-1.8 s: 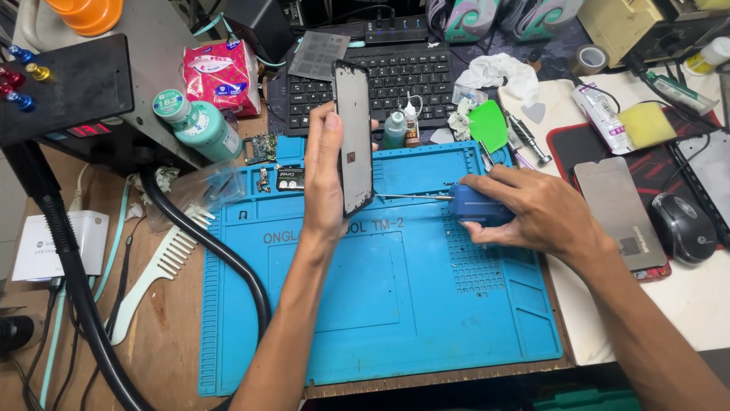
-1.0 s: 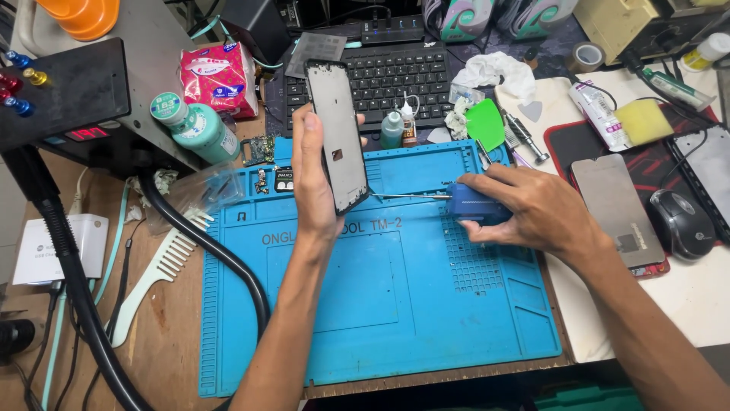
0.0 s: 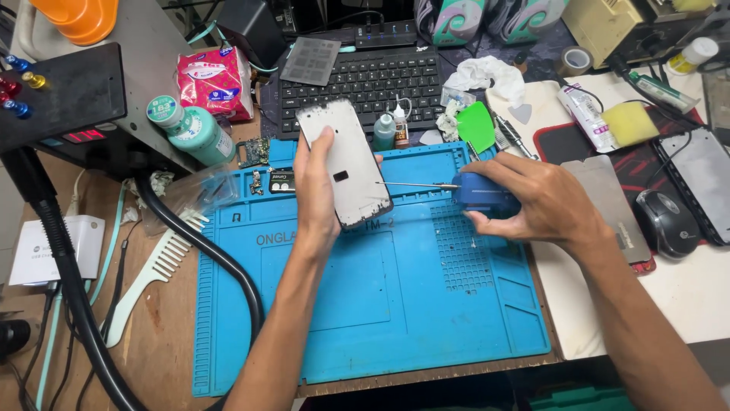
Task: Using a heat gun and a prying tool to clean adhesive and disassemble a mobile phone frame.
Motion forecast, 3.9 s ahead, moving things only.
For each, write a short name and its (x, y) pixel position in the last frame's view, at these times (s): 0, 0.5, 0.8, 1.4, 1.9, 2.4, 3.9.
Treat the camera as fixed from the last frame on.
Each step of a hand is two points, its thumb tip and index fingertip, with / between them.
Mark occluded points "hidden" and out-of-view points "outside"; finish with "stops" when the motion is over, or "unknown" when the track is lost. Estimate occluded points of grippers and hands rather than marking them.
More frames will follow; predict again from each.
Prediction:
phone frame with silver plate and black rim: (346, 163) (391, 217) stops
blue electric glue remover with metal rod: (482, 192) (500, 190) (498, 192) (485, 202) (476, 216) (473, 226) (482, 211)
left hand: (329, 130)/(331, 118) (383, 190)/(363, 172) (377, 192)/(353, 167) (383, 197)/(383, 190) (374, 228)/(374, 227) (375, 258)/(370, 257) (378, 220)/(375, 226)
right hand: (470, 216)/(468, 173) (482, 212)/(483, 169) (480, 215)/(482, 171) (467, 223)/(465, 179) (464, 237)/(459, 192) (464, 246)/(460, 201) (469, 234)/(467, 188)

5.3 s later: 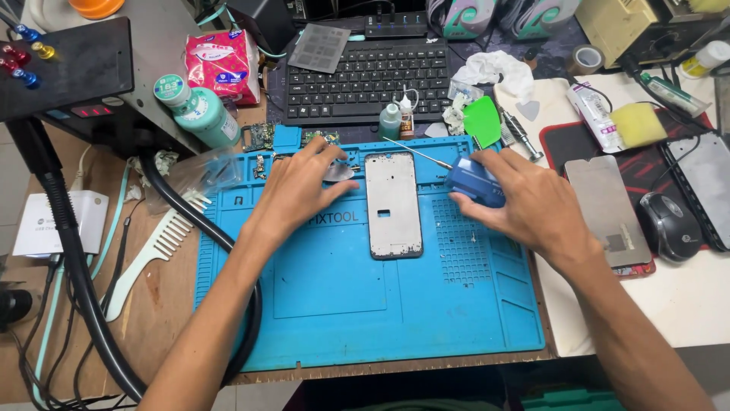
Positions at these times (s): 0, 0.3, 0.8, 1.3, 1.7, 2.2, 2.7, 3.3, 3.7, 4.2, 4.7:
phone frame with silver plate and black rim: (394, 205) (394, 205) (394, 205) (394, 205) (394, 205) (394, 205) (394, 205) (394, 205) (394, 205) (351, 203) (363, 199)
blue electric glue remover with metal rod: (476, 184) (464, 197) (470, 215) (470, 220) stops
black heat gun with hose: (32, 142) (32, 142) (32, 142) (32, 142) (32, 142) (32, 142) outside (12, 124) (129, 180) (143, 184) (262, 171)
left hand: (356, 184)/(340, 161) (341, 187)/(338, 172) (352, 177)/(341, 191) (293, 182)/(291, 204) (84, 170)/(134, 159) (25, 172)/(89, 154) outside outside outside/(65, 169) (48, 186)/(89, 157) (200, 167)/(241, 143)
right hand: (456, 202)/(476, 161) (442, 209)/(470, 182) (438, 195)/(475, 180) (388, 204)/(406, 174) (204, 214)/(188, 209) (133, 205)/(103, 196) (147, 202)/(140, 194) (322, 249)/(334, 224) (370, 236)/(400, 196) (390, 226)/(356, 192) (468, 140)/(460, 136)

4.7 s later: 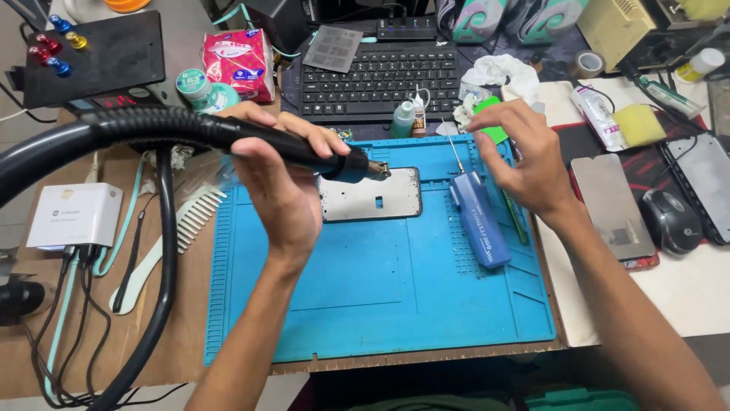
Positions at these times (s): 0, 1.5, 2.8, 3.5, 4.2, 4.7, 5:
black heat gun with hose: (299, 152) (371, 136) (364, 128) (360, 125) (364, 131) (369, 136) (369, 135)
left hand: (242, 146)/(273, 128) (387, 88)/(388, 143) (390, 83)/(385, 141) (382, 76)/(379, 136) (382, 84)/(381, 140) (380, 90)/(381, 142) (380, 90)/(380, 142)
right hand: (478, 135)/(471, 130) (481, 152)/(481, 153) stops

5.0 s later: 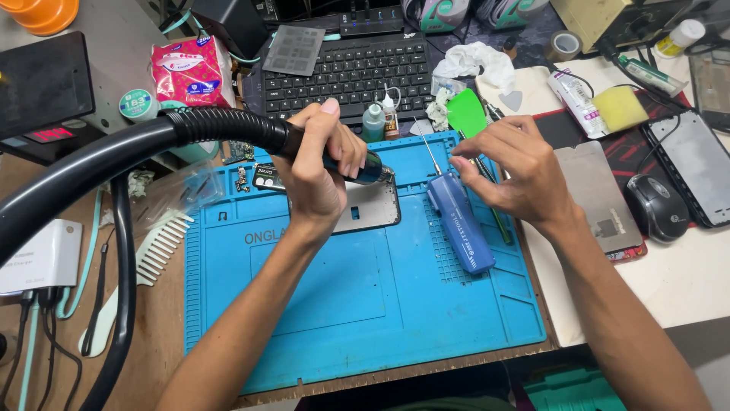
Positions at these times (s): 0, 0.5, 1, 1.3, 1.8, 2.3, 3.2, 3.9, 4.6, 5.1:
black heat gun with hose: (328, 152) (340, 158) (344, 161) (349, 165) (355, 169) (346, 162) (328, 152) (322, 146) (324, 148) (328, 151)
left hand: (333, 103)/(340, 158) (344, 106)/(347, 165) (360, 111)/(359, 168) (364, 112)/(361, 170) (372, 114)/(366, 173) (361, 111)/(358, 169) (336, 104)/(341, 162) (337, 97)/(338, 159) (336, 98)/(338, 158) (338, 103)/(340, 160)

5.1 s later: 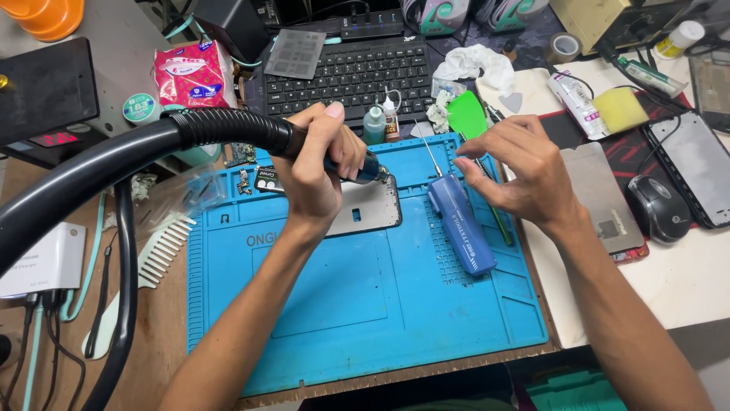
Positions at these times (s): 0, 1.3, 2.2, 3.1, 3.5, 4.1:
black heat gun with hose: (328, 154) (360, 172) (334, 158) (332, 155) (322, 152) (312, 143)
left hand: (339, 107)/(340, 162) (377, 122)/(369, 177) (343, 109)/(348, 166) (352, 108)/(349, 168) (344, 104)/(342, 164) (325, 96)/(324, 153)

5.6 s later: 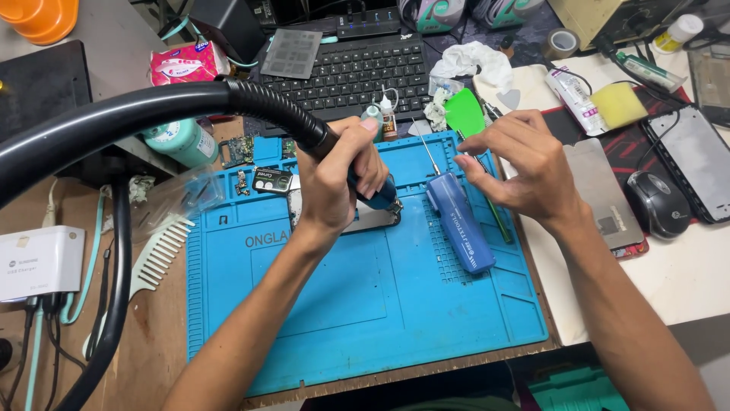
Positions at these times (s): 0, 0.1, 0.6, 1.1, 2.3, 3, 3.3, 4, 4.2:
black heat gun with hose: (352, 168) (355, 171) (348, 166) (333, 154) (318, 154) (349, 153) (352, 159) (89, 210) outside
left hand: (372, 118)/(365, 176) (377, 121)/(367, 177) (366, 116)/(361, 173) (348, 108)/(348, 165) (339, 106)/(335, 167) (370, 110)/(364, 168) (371, 115)/(364, 172) outside/(55, 213) outside
right hand: (460, 155)/(463, 153) (460, 154)/(464, 153) (461, 155)/(464, 152) (461, 155)/(464, 153) (460, 154)/(463, 153) (459, 156)/(462, 154) (460, 156)/(465, 153) (369, 228)/(399, 227) (254, 281)/(250, 273)

